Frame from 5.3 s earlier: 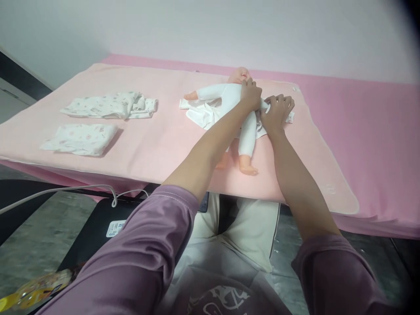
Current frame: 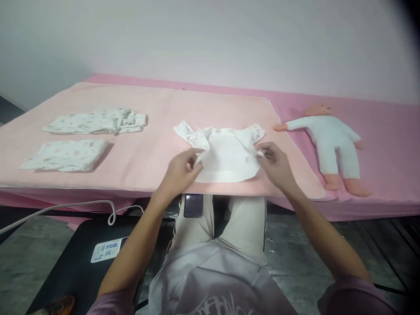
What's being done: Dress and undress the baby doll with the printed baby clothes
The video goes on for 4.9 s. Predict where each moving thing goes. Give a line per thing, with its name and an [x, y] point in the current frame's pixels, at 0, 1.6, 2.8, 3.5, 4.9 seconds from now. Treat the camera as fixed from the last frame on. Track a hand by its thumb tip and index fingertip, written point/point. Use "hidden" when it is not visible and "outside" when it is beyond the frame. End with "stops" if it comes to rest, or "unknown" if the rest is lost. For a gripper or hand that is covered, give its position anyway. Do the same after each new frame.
dark smartphone: [193, 205] [193, 205] [194, 203] [189, 213] [195, 200]
left hand: [200, 164]/[204, 156] [175, 124]/[169, 121] [193, 198]/[181, 190] [198, 230]/[178, 214] [203, 203]/[185, 192]
right hand: [256, 160]/[255, 155] [276, 131]/[284, 132] [224, 210]/[223, 212] [224, 184]/[223, 187] [219, 162]/[227, 169]

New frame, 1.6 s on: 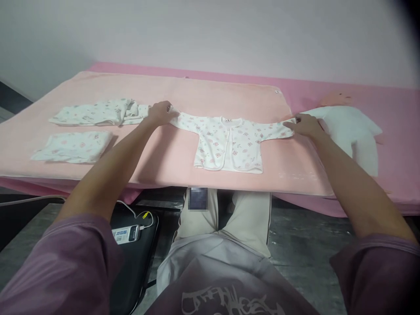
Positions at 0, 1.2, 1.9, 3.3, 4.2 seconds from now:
dark smartphone: [198, 198] [199, 197] [193, 205] [199, 193] [200, 195]
left hand: [179, 116]/[172, 112] [197, 192]/[186, 184] [202, 222]/[183, 207] [207, 197]/[189, 185] [209, 196]/[193, 184]
right hand: [286, 124]/[295, 124] [229, 205]/[227, 207] [229, 179]/[228, 182] [224, 156]/[232, 164] [224, 129]/[230, 128]

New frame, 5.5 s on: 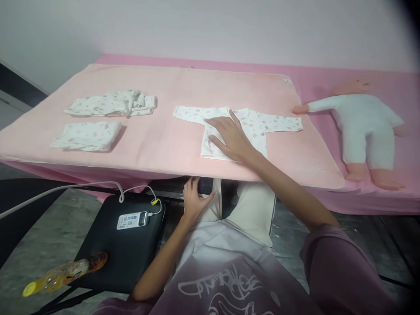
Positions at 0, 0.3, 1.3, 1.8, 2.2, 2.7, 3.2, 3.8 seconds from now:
pink-print white baby shirt: [235, 131] [235, 131] [235, 135] [234, 133] [233, 134] [225, 132] [212, 129] [213, 129]
right hand: [209, 137]/[200, 120] [228, 142]/[220, 131] [290, 122]/[300, 126] [289, 99]/[291, 106] [294, 95]/[291, 97] [239, 36]/[241, 40] [174, 65]/[181, 86] [220, 127]/[231, 124]

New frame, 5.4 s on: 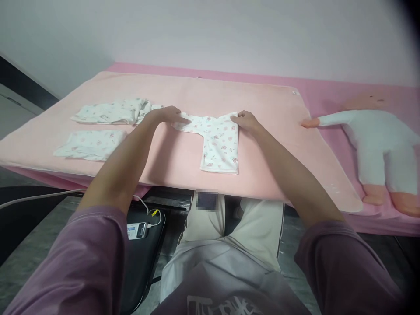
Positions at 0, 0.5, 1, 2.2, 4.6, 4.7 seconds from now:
pink-print white baby shirt: [219, 140] [219, 141] [221, 143] [212, 142] [69, 151] [64, 155]
right hand: [230, 119]/[236, 120] [229, 114]/[234, 121] [230, 129]/[236, 126] [231, 134]/[232, 132] [166, 293]/[163, 288] [165, 306]/[162, 299]

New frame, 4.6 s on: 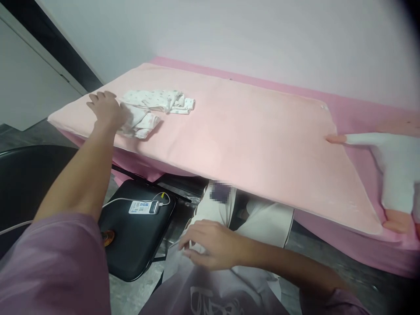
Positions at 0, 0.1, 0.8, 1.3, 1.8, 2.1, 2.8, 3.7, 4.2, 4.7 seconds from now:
green-print white baby shirt: [154, 99] [154, 99] [154, 99] [154, 99] [168, 97] [171, 93] [298, 151] [258, 154] [270, 128] [269, 133]
left hand: [131, 103]/[123, 99] [134, 98]/[127, 93] [223, 225]/[220, 224] unknown
right hand: [184, 257]/[181, 253] [182, 268]/[179, 263] [218, 249]/[222, 256] [195, 299]/[212, 284] [198, 287]/[211, 273] [219, 256]/[232, 259] [320, 149]/[318, 146] [249, 149]/[250, 148] [336, 105]/[331, 110] [316, 130]/[318, 131]

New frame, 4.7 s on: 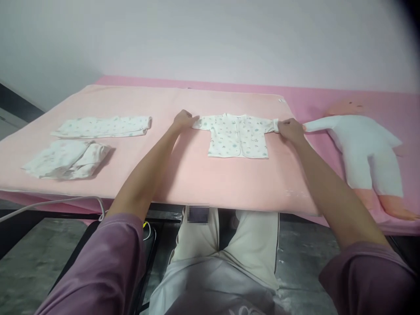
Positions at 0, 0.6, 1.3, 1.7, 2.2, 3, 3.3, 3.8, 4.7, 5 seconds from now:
left hand: [200, 122]/[192, 119] [207, 128]/[198, 126] [208, 156]/[200, 154] [231, 143]/[229, 138] [227, 156]/[228, 146] [208, 226]/[189, 208] [209, 226]/[189, 209] [209, 224]/[189, 208] [211, 210]/[194, 199] [211, 210]/[194, 199]
right hand: [278, 125]/[281, 125] [266, 136]/[272, 135] [257, 160]/[268, 160] [239, 161]/[249, 160] [243, 170]/[249, 170] [209, 202]/[209, 203] [207, 202]/[209, 201] [208, 201]/[208, 196] [219, 199]/[217, 201] [220, 201]/[221, 209]

